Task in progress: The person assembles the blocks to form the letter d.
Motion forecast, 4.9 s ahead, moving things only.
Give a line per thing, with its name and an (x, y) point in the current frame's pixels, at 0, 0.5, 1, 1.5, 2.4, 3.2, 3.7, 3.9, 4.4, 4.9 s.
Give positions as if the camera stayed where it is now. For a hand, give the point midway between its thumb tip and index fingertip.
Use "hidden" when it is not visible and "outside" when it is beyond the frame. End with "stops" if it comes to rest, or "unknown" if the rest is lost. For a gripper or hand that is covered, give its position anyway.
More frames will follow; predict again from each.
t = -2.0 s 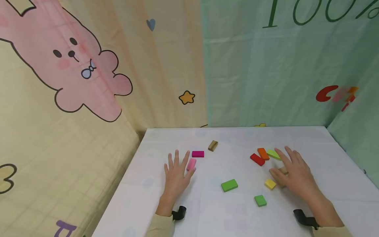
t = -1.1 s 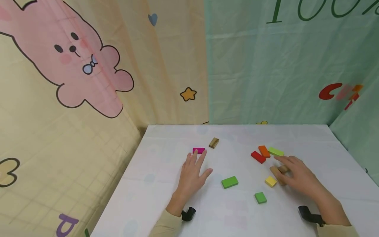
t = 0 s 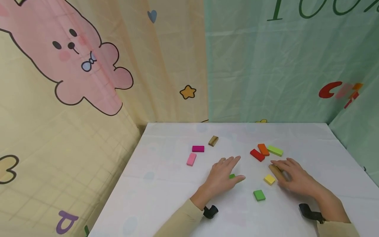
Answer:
long plain wooden block: (277, 173) (277, 173) (278, 174) (277, 173) (277, 173) (270, 174) (263, 177) (261, 178) stops
left hand: (242, 168) (261, 171) (271, 171) (270, 173) (272, 174) (269, 175) (263, 178) (261, 179) (258, 179) (256, 178)
right hand: (274, 174) (275, 175) (276, 175) (275, 174) (275, 175) (268, 177) (261, 179) (258, 181) stops

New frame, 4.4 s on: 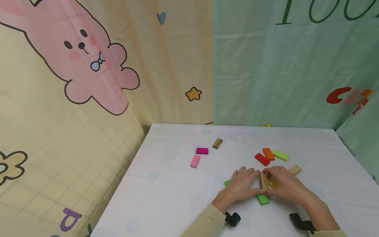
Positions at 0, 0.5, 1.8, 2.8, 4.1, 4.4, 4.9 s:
right hand: (261, 183) (261, 183) (268, 173) (293, 164) (292, 170) (291, 170) (289, 169)

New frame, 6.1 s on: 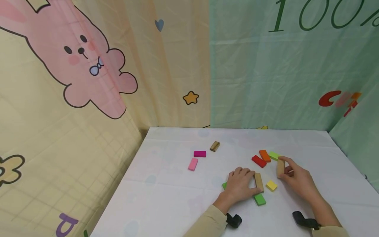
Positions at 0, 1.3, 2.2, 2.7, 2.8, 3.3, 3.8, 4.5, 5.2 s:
long plain wooden block: (281, 169) (274, 163) (262, 161) (258, 162) (258, 163) (256, 164) stops
right hand: (279, 168) (273, 162) (261, 160) (256, 161) (256, 161) (255, 161) (255, 162) (253, 165) (253, 165)

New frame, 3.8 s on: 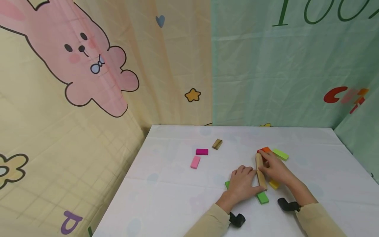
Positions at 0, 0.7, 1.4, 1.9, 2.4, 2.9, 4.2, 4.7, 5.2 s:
right hand: (258, 160) (256, 163) (256, 163) (258, 161) (262, 153) (262, 153) (260, 156) (260, 154) (258, 151)

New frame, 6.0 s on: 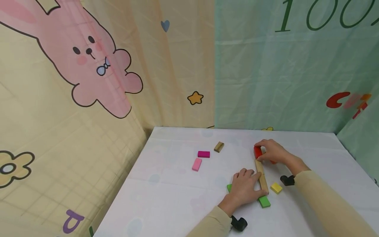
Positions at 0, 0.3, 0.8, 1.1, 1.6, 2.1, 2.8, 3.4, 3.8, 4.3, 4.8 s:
right hand: (256, 154) (255, 154) (254, 155) (253, 156) (254, 156) (259, 151) (268, 155) (270, 160) stops

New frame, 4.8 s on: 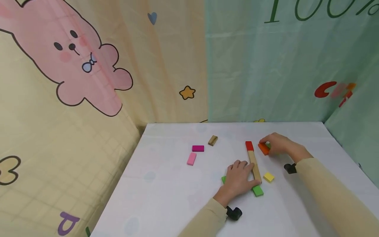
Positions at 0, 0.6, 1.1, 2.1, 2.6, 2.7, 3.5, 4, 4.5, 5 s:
orange block: (264, 148) (261, 144) (256, 137) (250, 134) (248, 135) stops
right hand: (263, 151) (260, 145) (255, 139) (249, 135) (248, 136) (247, 136) (246, 137) (246, 137) (246, 137) (251, 134)

